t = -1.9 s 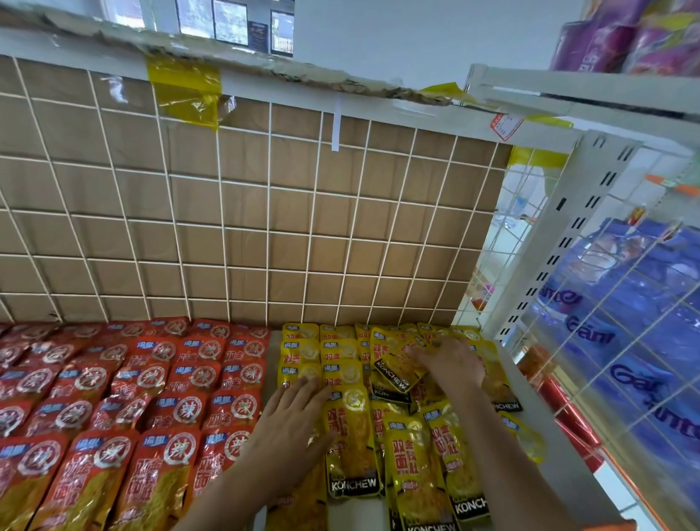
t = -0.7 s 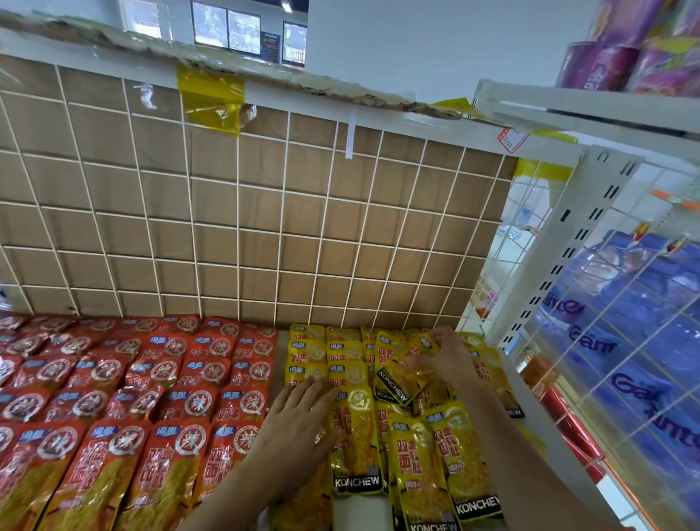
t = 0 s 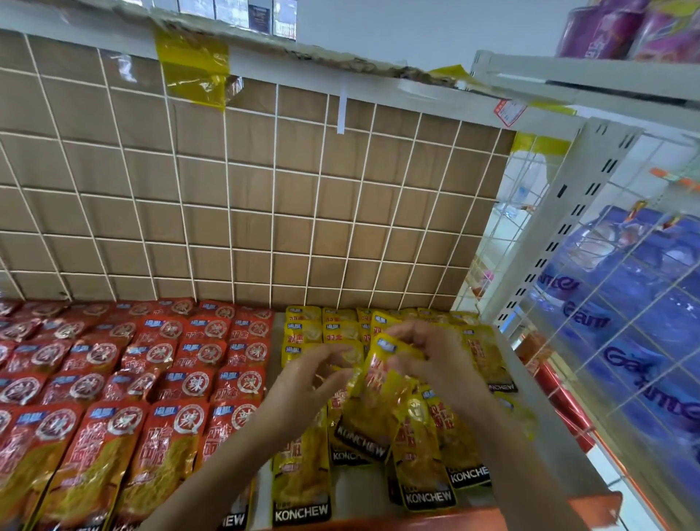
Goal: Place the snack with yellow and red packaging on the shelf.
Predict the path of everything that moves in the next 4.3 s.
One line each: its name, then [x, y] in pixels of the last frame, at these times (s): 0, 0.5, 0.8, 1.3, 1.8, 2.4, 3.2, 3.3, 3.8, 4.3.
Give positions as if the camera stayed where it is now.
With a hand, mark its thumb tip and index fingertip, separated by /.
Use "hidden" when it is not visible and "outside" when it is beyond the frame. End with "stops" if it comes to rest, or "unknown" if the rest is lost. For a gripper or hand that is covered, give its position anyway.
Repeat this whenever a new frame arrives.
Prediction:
yellow KONCHEW snack packet: [375, 397] [358, 447] [360, 452] [362, 453] [365, 454] [361, 455] stops
left hand: [348, 366]/[355, 343] [344, 406]/[347, 374] [343, 424]/[339, 387] [363, 468]/[370, 417] [376, 473]/[370, 421] [379, 425]/[361, 369] [379, 412]/[360, 380] [379, 407]/[360, 389] [379, 431]/[359, 395] [381, 420]/[357, 402]
right hand: [385, 362]/[384, 335] [392, 388]/[389, 378] [387, 401]/[381, 391] [385, 414]/[377, 397] [383, 415]/[378, 395] [388, 417]/[380, 395] [388, 409]/[382, 392] [405, 402]/[400, 391] [385, 431]/[402, 374] [382, 436]/[401, 379]

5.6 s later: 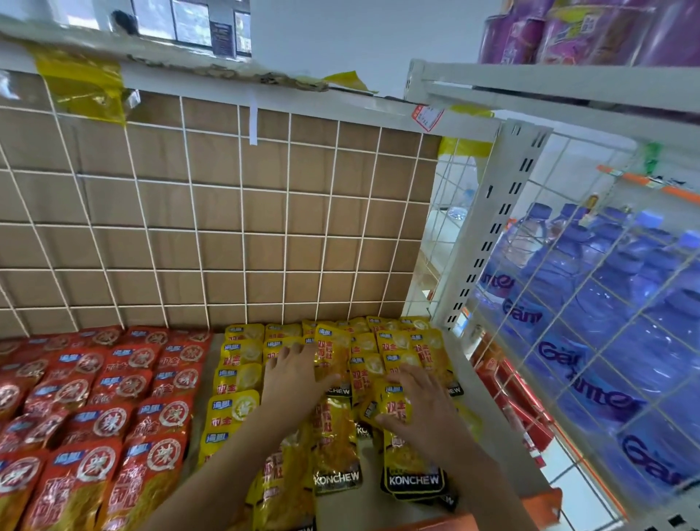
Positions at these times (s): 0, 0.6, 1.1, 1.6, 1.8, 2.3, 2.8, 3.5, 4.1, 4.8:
yellow KONCHEW snack packet: [332, 358] [332, 351] [332, 341] [247, 373] [245, 376] [252, 373] [280, 379] [341, 463] stops
yellow KONCHEW snack packet: [408, 438] [413, 424] [414, 420] [403, 434] stops
yellow KONCHEW snack packet: [335, 440] [335, 440] [335, 440] [346, 444] [345, 446] [336, 433] [302, 401] stops
left hand: [341, 367]/[317, 335] [327, 352]/[317, 326] [321, 342]/[325, 327] [235, 383]/[236, 367] [234, 385]/[234, 358] [239, 381]/[242, 354] [272, 387]/[275, 360] [320, 434]/[303, 369] [315, 458]/[303, 377] [308, 339]/[316, 321]
right hand: [374, 417]/[382, 370] [396, 399]/[390, 359] [393, 368]/[388, 349] [322, 423]/[322, 370] [321, 427]/[318, 373] [327, 383]/[328, 375] [323, 348]/[328, 352] [329, 432]/[335, 387] [330, 417]/[336, 383] [342, 354]/[344, 351]

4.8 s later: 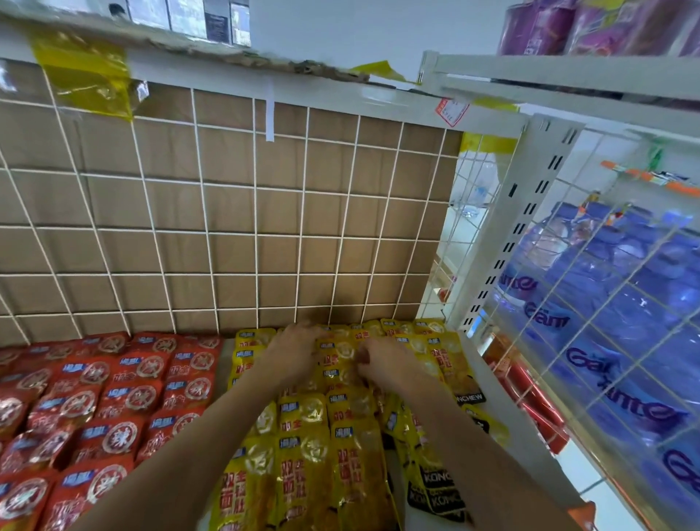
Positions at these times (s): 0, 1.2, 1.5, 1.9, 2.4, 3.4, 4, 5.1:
yellow KONCHEW snack packet: [430, 449] [430, 449] [430, 449] [430, 449] [430, 449] [430, 434] [436, 426] [503, 444]
yellow KONCHEW snack packet: [437, 496] [437, 496] [437, 496] [437, 496] [437, 496] [437, 496] [437, 496] [437, 459]
left hand: [323, 345]/[330, 326] [344, 381]/[339, 377] [344, 378]/[337, 376] [343, 377]/[336, 375] [342, 377]/[336, 375] [410, 456]/[398, 385] [406, 429]/[403, 383] [460, 442]/[430, 390]
right hand: [359, 361]/[360, 356] [360, 404]/[370, 399] [359, 407]/[368, 404] [359, 404]/[364, 401] [360, 408]/[366, 402] [409, 425]/[439, 404] [425, 427]/[442, 407] [497, 427]/[504, 394]

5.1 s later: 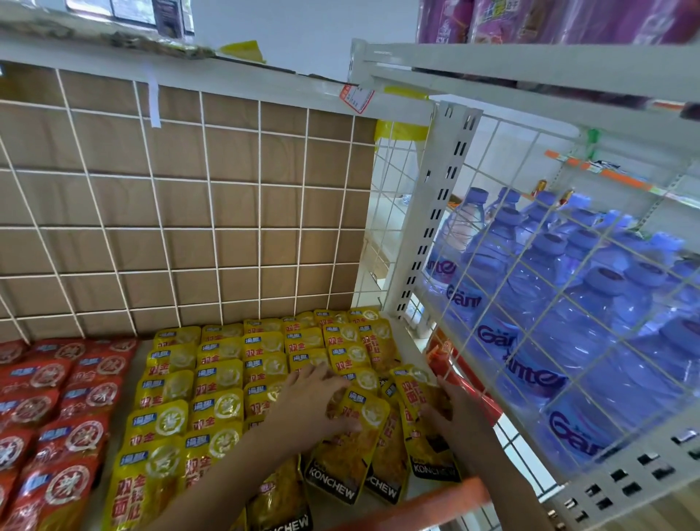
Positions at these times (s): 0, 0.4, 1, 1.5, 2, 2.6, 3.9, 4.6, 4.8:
yellow KONCHEW snack packet: [348, 443] [343, 445] [378, 416] [407, 407] [402, 396] [402, 396] [402, 396] [396, 403] [399, 402]
yellow KONCHEW snack packet: hidden hidden [334, 436] [334, 436] [335, 431] [327, 429] [300, 415] [290, 409] [291, 407]
left hand: [371, 424]/[354, 377] [348, 386]/[341, 388] [355, 362]/[351, 368] [295, 360]/[296, 345] [311, 363]/[308, 335] [318, 370]/[316, 336] [301, 376]/[307, 346] [312, 392]/[322, 361] [313, 393]/[322, 359]
right hand: [418, 407]/[427, 374] [413, 408]/[414, 375] [374, 393]/[377, 368] [403, 383]/[412, 354] [349, 405]/[355, 396] [319, 423]/[343, 389] [330, 396]/[337, 389] [390, 382]/[399, 364] [379, 398]/[408, 365]

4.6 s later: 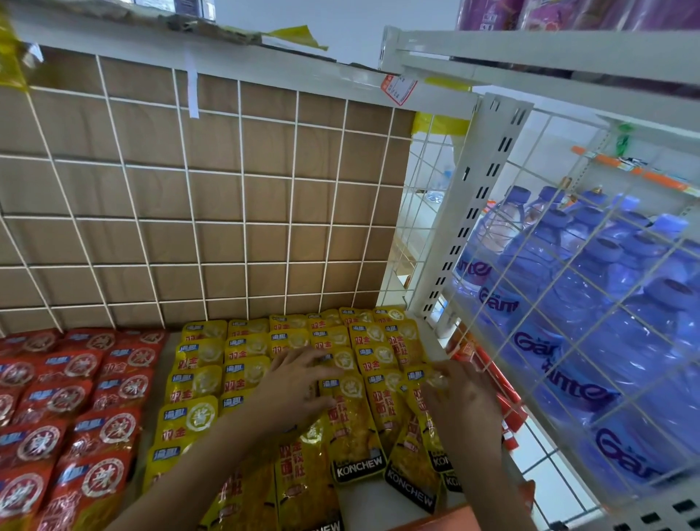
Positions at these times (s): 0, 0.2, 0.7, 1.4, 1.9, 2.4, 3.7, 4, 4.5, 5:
yellow KONCHEW snack packet: [473, 426] [473, 426] [473, 426] [473, 426] [473, 426] hidden [464, 405] [461, 405] [460, 407] [456, 409]
yellow KONCHEW snack packet: [432, 411] [433, 409] [413, 431] [358, 472] [362, 475] [368, 478] stops
yellow KONCHEW snack packet: [416, 462] [416, 462] [416, 462] [416, 449] [416, 443] [427, 446] [423, 453] [424, 453] [422, 421] [419, 423]
left hand: [340, 393]/[349, 362] [340, 394]/[350, 360] [347, 373]/[358, 352] [355, 418]/[358, 373] [365, 479]/[361, 387] [370, 446]/[364, 380] [430, 407]/[413, 377] [424, 385]/[422, 381] [398, 360]/[401, 365] [380, 359]/[384, 367]
right hand: [421, 386]/[430, 368] [408, 402]/[437, 369] [410, 389]/[416, 374] [391, 443]/[391, 419] [383, 462]/[389, 424] [417, 420]/[429, 392] [444, 422]/[467, 378] [446, 420]/[469, 382] [449, 421]/[470, 384] [446, 397]/[450, 380]

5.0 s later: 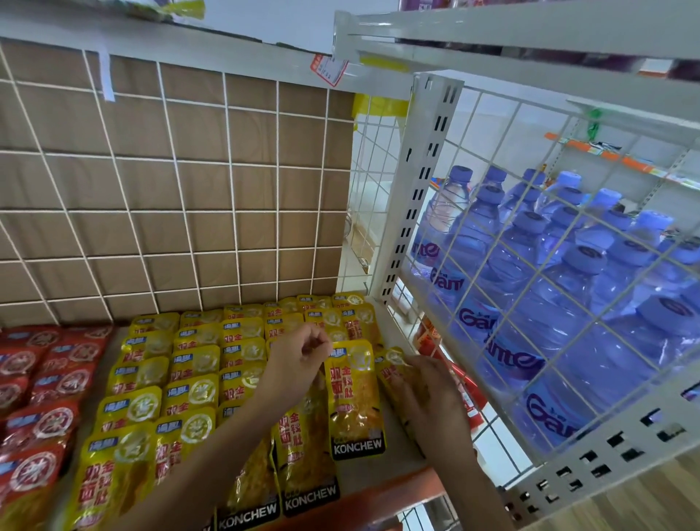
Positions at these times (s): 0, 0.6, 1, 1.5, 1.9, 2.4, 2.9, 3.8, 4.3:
yellow KONCHEW snack packet: [353, 399] [360, 430] [357, 432] [355, 434] [349, 435] stops
left hand: [327, 341]/[328, 348] [323, 410]/[313, 370] [316, 402]/[296, 402] [320, 400]/[300, 389] [323, 408]/[303, 401] [310, 348]/[315, 315] [339, 353]/[333, 344] [327, 333]/[333, 319] [318, 335]/[327, 319]
right hand: [389, 374]/[397, 358] [359, 399]/[362, 372] [359, 402]/[363, 380] [347, 401]/[365, 362] [333, 402]/[351, 357] stops

